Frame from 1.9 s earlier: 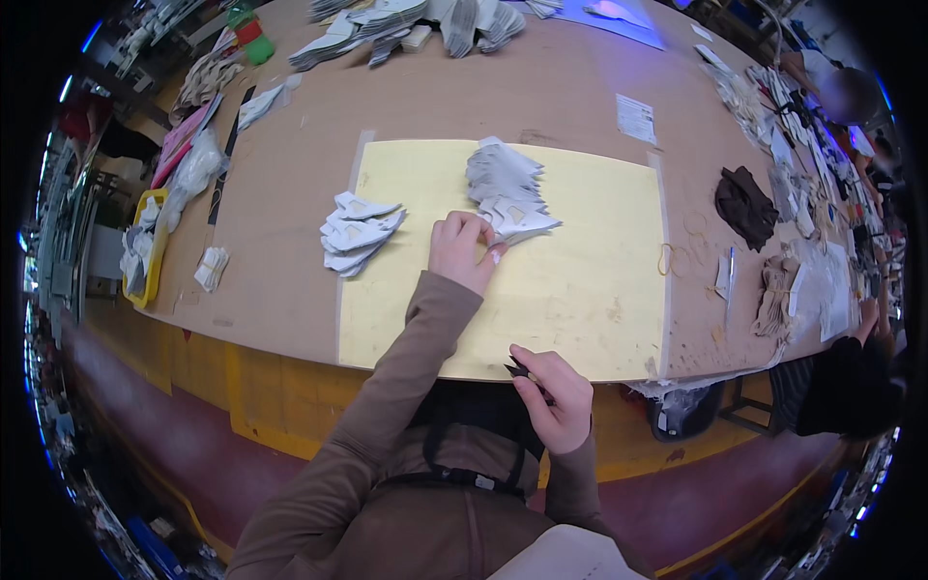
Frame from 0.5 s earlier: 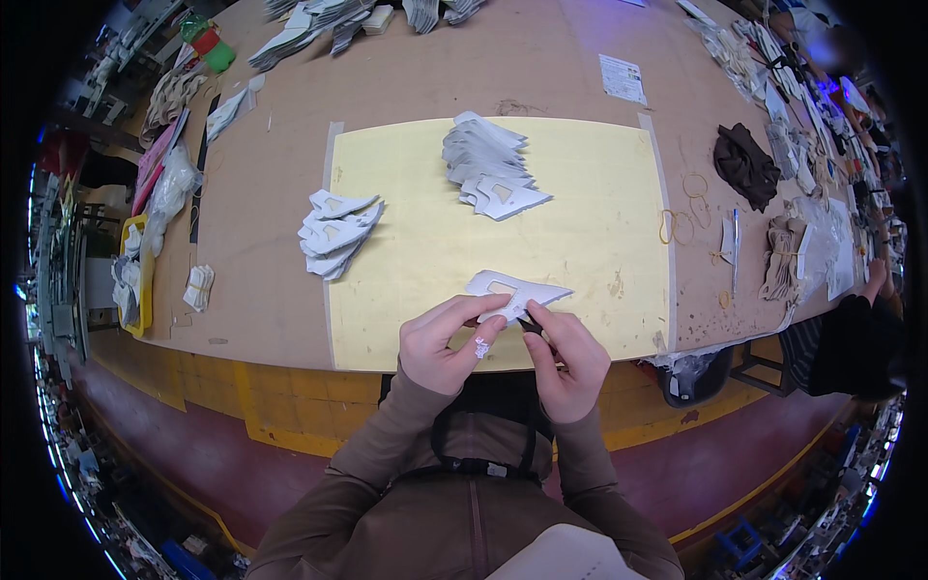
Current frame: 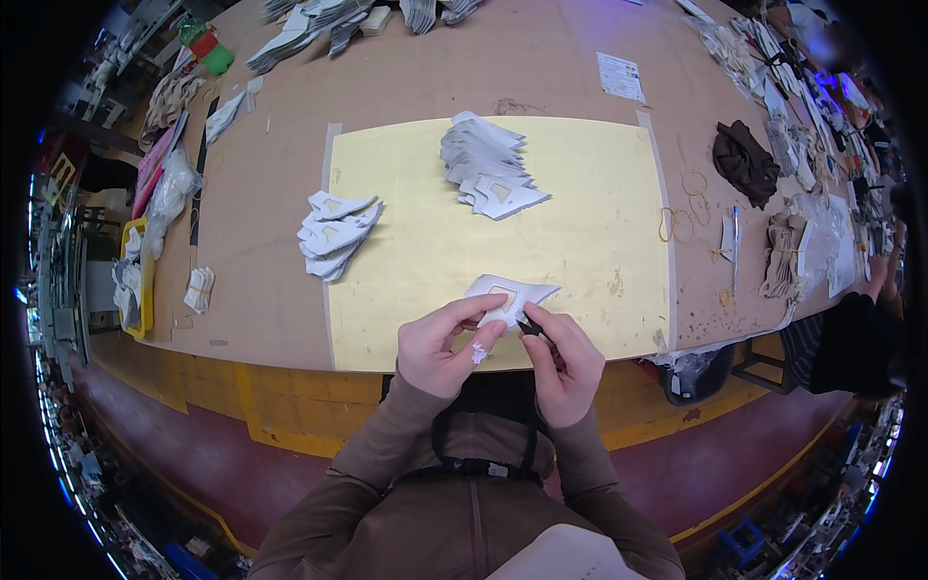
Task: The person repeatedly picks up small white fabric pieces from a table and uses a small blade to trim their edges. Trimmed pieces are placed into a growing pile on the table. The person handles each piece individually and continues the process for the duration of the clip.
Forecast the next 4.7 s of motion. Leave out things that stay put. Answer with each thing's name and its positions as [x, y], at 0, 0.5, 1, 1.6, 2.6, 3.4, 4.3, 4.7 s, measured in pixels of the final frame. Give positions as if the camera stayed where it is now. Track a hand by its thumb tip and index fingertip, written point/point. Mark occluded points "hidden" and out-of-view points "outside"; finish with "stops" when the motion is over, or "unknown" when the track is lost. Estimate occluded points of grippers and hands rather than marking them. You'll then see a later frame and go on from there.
small black thread snips: [534, 329] [537, 333] [536, 335] [542, 333] [536, 331] [512, 344] [552, 355] [533, 364]
white fabric piece: [512, 299] [510, 304] [511, 305] [509, 304] [513, 299] [496, 286] [514, 325] [518, 325]
left hand: [498, 329]/[497, 295] [498, 336]/[497, 297] [496, 337]/[496, 300] [501, 339]/[499, 308] [501, 331]/[496, 300] [478, 306]/[479, 281] [503, 355]/[506, 321] [499, 355]/[512, 327]
right hand: [525, 338]/[529, 306] [529, 341]/[532, 308] [531, 345]/[532, 311] [531, 342]/[532, 311] [531, 335]/[526, 308] [512, 355]/[498, 325] [520, 354]/[532, 337] [518, 352]/[530, 336]

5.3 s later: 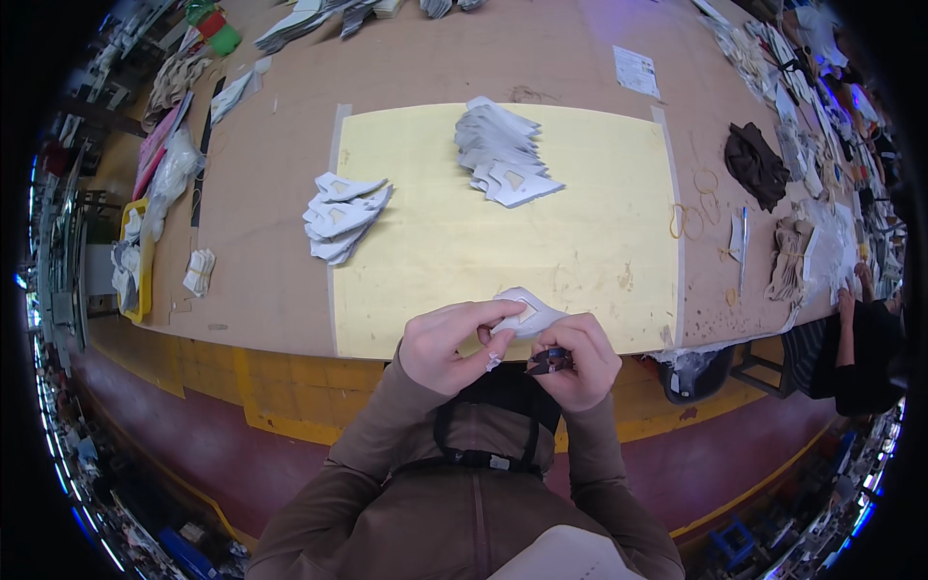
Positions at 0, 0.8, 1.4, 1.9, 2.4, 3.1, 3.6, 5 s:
small black thread snips: [548, 361] [545, 350] [595, 345] [612, 347] [587, 339] [568, 329] [522, 308] [517, 318]
white fabric piece: [525, 312] [529, 315] [358, 202] [346, 181] stops
white fabric piece: [521, 184] [521, 184] [521, 184] [525, 185] [517, 259] [505, 258] [485, 281] [483, 287]
stack of white fabric pieces: [499, 146] [499, 146] [499, 146] [508, 151] [510, 208] [492, 202] stops
left hand: [511, 339]/[515, 305] [514, 344]/[526, 312] [346, 229]/[332, 199] [500, 179]/[479, 139] [508, 256]/[524, 215] [486, 276]/[473, 259] [475, 297]/[470, 287] [483, 324]/[475, 273]
right hand: [526, 349]/[542, 333] [519, 347]/[544, 326] [565, 327]/[575, 325] [582, 330]/[594, 324] [559, 329]/[565, 320] [536, 330]/[546, 303] [515, 318]/[516, 287] [508, 327]/[508, 292]

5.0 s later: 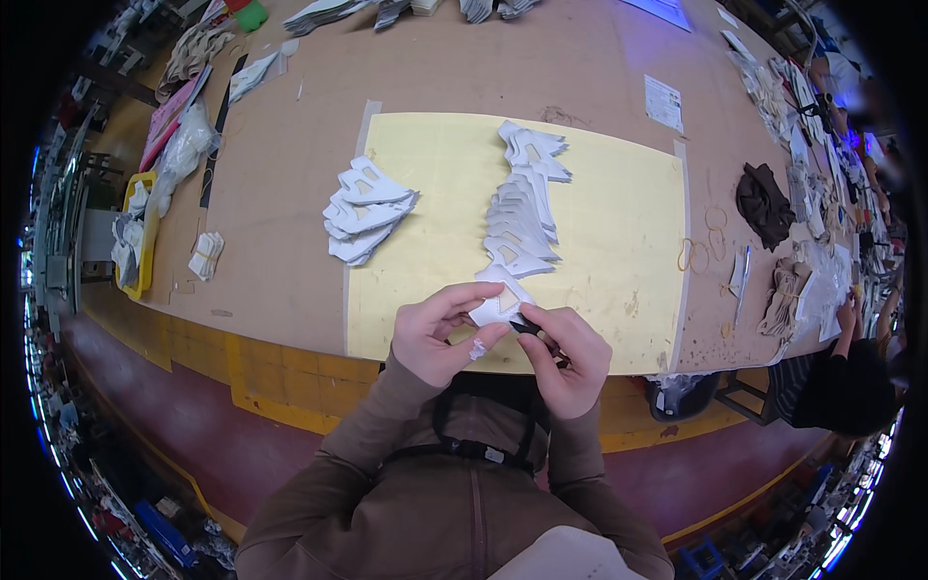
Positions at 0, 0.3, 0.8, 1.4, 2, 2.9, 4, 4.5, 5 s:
small black thread snips: [531, 331] [523, 319] [529, 323] [523, 339] [519, 336] [526, 334] [522, 330] [526, 332] [511, 335]
white fabric piece: [502, 297] [497, 291] [505, 292] [510, 285] [512, 312] [510, 317] [510, 309] [519, 303] [525, 297]
left hand: [499, 333]/[496, 284] [494, 323]/[492, 278] [503, 326]/[496, 277] [499, 307]/[494, 271] [488, 322]/[506, 297] [487, 323]/[497, 304] [484, 316]/[494, 297] [495, 320]/[502, 297] [501, 316]/[506, 293]
right hand: [521, 337]/[526, 305] [518, 330]/[518, 298] [521, 329]/[519, 306] [510, 347]/[494, 329] [523, 342]/[522, 320] [521, 345]/[520, 314] [516, 340]/[516, 309] [523, 336]/[518, 318] [505, 355]/[494, 330]

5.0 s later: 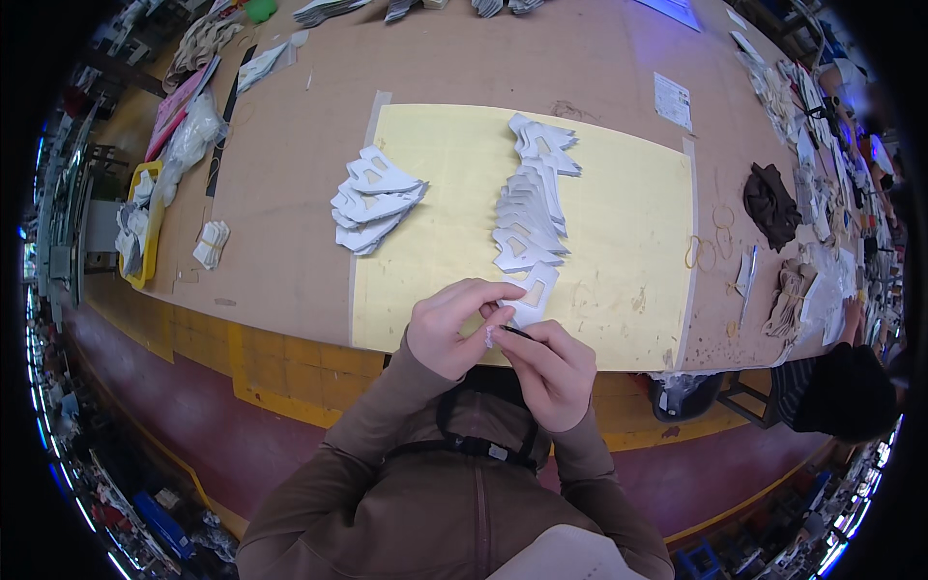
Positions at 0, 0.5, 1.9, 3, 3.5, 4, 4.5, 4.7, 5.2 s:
small black thread snips: [518, 333] [531, 329] [536, 316] [584, 349] [523, 343] [533, 334] stops
white fabric piece: [532, 296] [528, 301] [521, 298] [382, 236] stops
white fabric piece: [526, 252] [526, 252] [526, 252] [526, 254] [503, 312] [520, 306] [515, 306] [516, 304] [518, 298]
left hand: [508, 314]/[513, 290] [502, 318]/[510, 297] [499, 319]/[503, 288] [513, 267]/[493, 255] [487, 326]/[482, 304] [500, 331]/[505, 306] [497, 331]/[497, 310] [502, 333]/[500, 310] [502, 326]/[498, 299]
right hand: [511, 353]/[501, 328] [526, 338]/[527, 307] [527, 333]/[521, 311] [553, 348]/[571, 312] [518, 351]/[518, 321] [529, 344]/[530, 310] stops

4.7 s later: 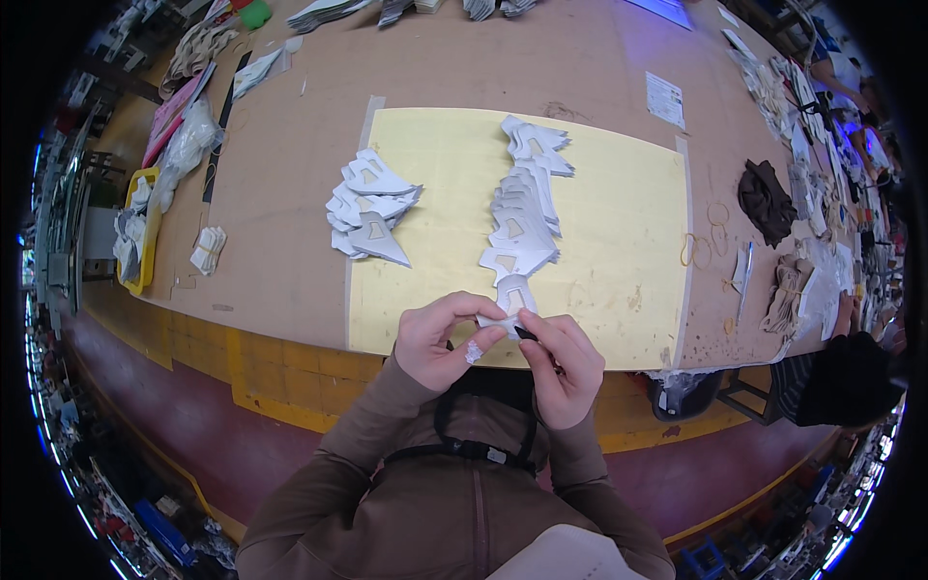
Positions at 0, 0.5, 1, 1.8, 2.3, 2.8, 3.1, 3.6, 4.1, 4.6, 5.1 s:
small black thread snips: [526, 333] [526, 331] [521, 336] [513, 344] [541, 328] [547, 330] [536, 329] [532, 332] [532, 334] [554, 323] [530, 317]
white fabric piece: [512, 304] [513, 298] [518, 298] [514, 293] [392, 256] stops
white fabric piece: [515, 258] [515, 258] [515, 258] [515, 258] [515, 258] [519, 287] [526, 302] [516, 304] stops
left hand: [498, 334]/[496, 311] [498, 327]/[494, 300] [500, 327]/[501, 307] [496, 317]/[490, 292] [379, 251]/[376, 241] [513, 294]/[497, 278] [499, 324]/[500, 299] [507, 335]/[511, 296] [508, 338]/[514, 297] [505, 326]/[506, 290] [501, 327]/[510, 292]
right hand: [521, 342]/[522, 310] [526, 339]/[522, 315] [526, 335]/[523, 312] [511, 358]/[504, 330] [536, 338]/[535, 304] [539, 340]/[544, 305] [530, 339]/[533, 304] [526, 341]/[528, 309] [525, 343]/[528, 310] [541, 334]/[545, 311] [521, 336]/[517, 307]

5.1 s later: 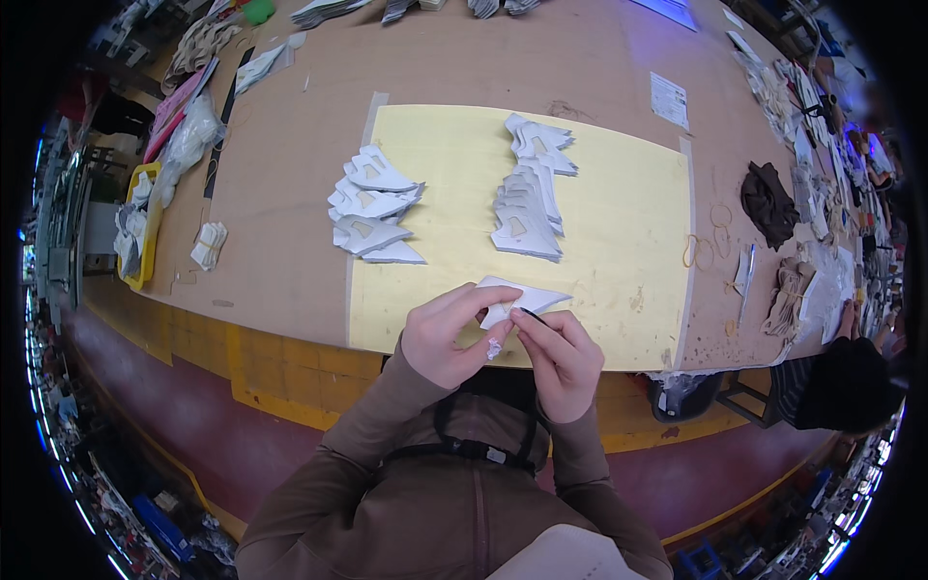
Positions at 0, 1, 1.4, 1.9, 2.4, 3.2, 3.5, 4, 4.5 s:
small black thread snips: [532, 316] [504, 341] [530, 329] [529, 330] [531, 330] [535, 334] stops
white fabric piece: [518, 299] [494, 284] [500, 305] stops
left hand: [503, 326]/[512, 291] [482, 307]/[480, 272] [493, 330]/[499, 290] [492, 335]/[498, 295] [498, 336]/[502, 298] [492, 335]/[496, 295] [494, 335]/[498, 298] [491, 336]/[493, 294] [489, 339]/[489, 297]
right hand: [523, 335]/[519, 307] [513, 352]/[500, 321] [526, 341]/[530, 306] [527, 339]/[528, 307] [526, 341]/[528, 307] [523, 341]/[527, 312] stops

